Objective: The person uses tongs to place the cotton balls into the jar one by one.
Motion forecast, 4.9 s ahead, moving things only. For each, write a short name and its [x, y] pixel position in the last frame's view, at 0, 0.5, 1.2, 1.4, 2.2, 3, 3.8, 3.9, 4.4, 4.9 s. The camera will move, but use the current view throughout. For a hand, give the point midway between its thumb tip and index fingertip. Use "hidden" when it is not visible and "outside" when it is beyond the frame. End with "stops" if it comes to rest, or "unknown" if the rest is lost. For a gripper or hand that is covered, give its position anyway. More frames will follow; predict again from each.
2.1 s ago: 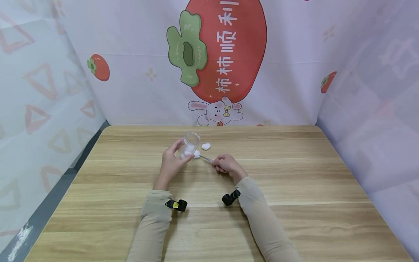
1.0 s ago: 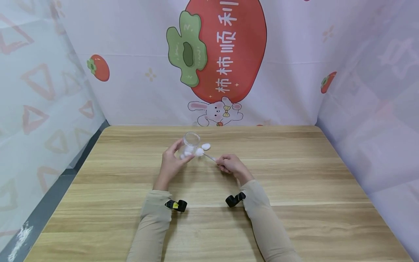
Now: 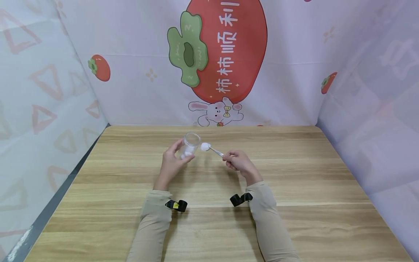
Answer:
white cotton ball: [205, 147] [209, 158] [209, 158] [209, 158] [210, 156] [210, 152] [209, 148] [209, 148] [209, 145] [209, 144]

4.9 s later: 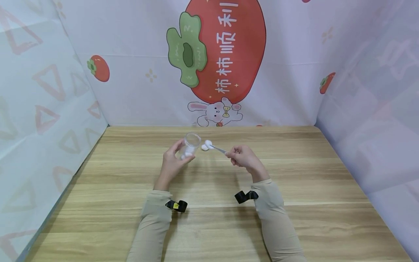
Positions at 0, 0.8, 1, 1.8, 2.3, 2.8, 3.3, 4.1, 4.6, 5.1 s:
metal tweezers: [223, 151] [222, 147] [222, 147] [220, 146] [218, 146] [215, 145] [212, 146] stops
white cotton ball: [209, 144] [207, 140] [206, 139] [204, 138] [202, 138] [198, 139] [196, 140] [193, 143] [193, 144] [193, 147]
right hand: [228, 157] [227, 153] [227, 153] [226, 151] [224, 152] [220, 151] [218, 151] stops

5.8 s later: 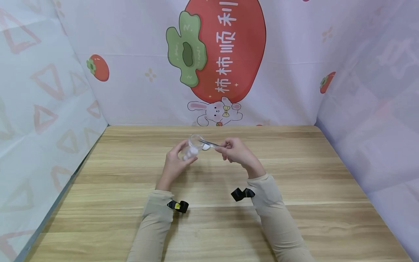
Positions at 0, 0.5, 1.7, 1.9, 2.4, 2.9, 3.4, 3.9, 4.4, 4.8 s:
metal tweezers: [213, 144] [215, 143] [224, 145] [222, 145] [220, 150] [220, 152] [220, 153] [219, 153] stops

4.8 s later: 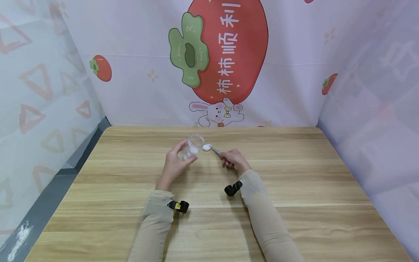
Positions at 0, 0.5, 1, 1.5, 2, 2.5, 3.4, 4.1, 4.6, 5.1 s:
metal tweezers: [218, 153] [219, 154] [218, 154] [219, 153] [219, 153] [220, 152] [222, 150] [224, 149] [225, 147] [228, 144]
white cotton ball: [207, 147] [207, 147] [207, 147] [208, 148] [208, 147] [208, 147] [209, 144] [210, 141] [211, 139] [213, 136]
right hand: [220, 158] [219, 158] [220, 158] [221, 158] [221, 157] [222, 157] [225, 154] [226, 153] [227, 152] [230, 149]

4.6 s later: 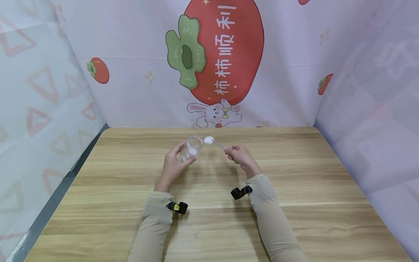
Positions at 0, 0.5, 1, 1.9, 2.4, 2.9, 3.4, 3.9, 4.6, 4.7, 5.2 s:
metal tweezers: [223, 148] [225, 144] [226, 142] [224, 143] [221, 145] [217, 146] [215, 147] stops
white cotton ball: [208, 140] [210, 136] [210, 134] [207, 135] [204, 137] [201, 140] [199, 141] [198, 143] stops

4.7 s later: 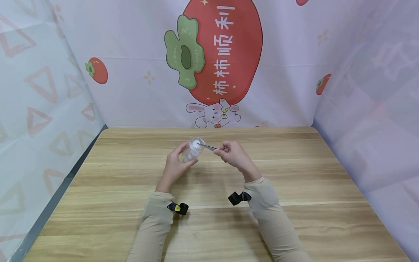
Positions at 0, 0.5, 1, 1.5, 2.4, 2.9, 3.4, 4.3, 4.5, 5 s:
metal tweezers: [211, 148] [211, 147] [212, 147] [216, 145] [227, 149] [227, 152] [230, 154] [235, 165] stops
right hand: [217, 154] [217, 154] [216, 153] [220, 153] [231, 156] [232, 157] [233, 161] [234, 169] stops

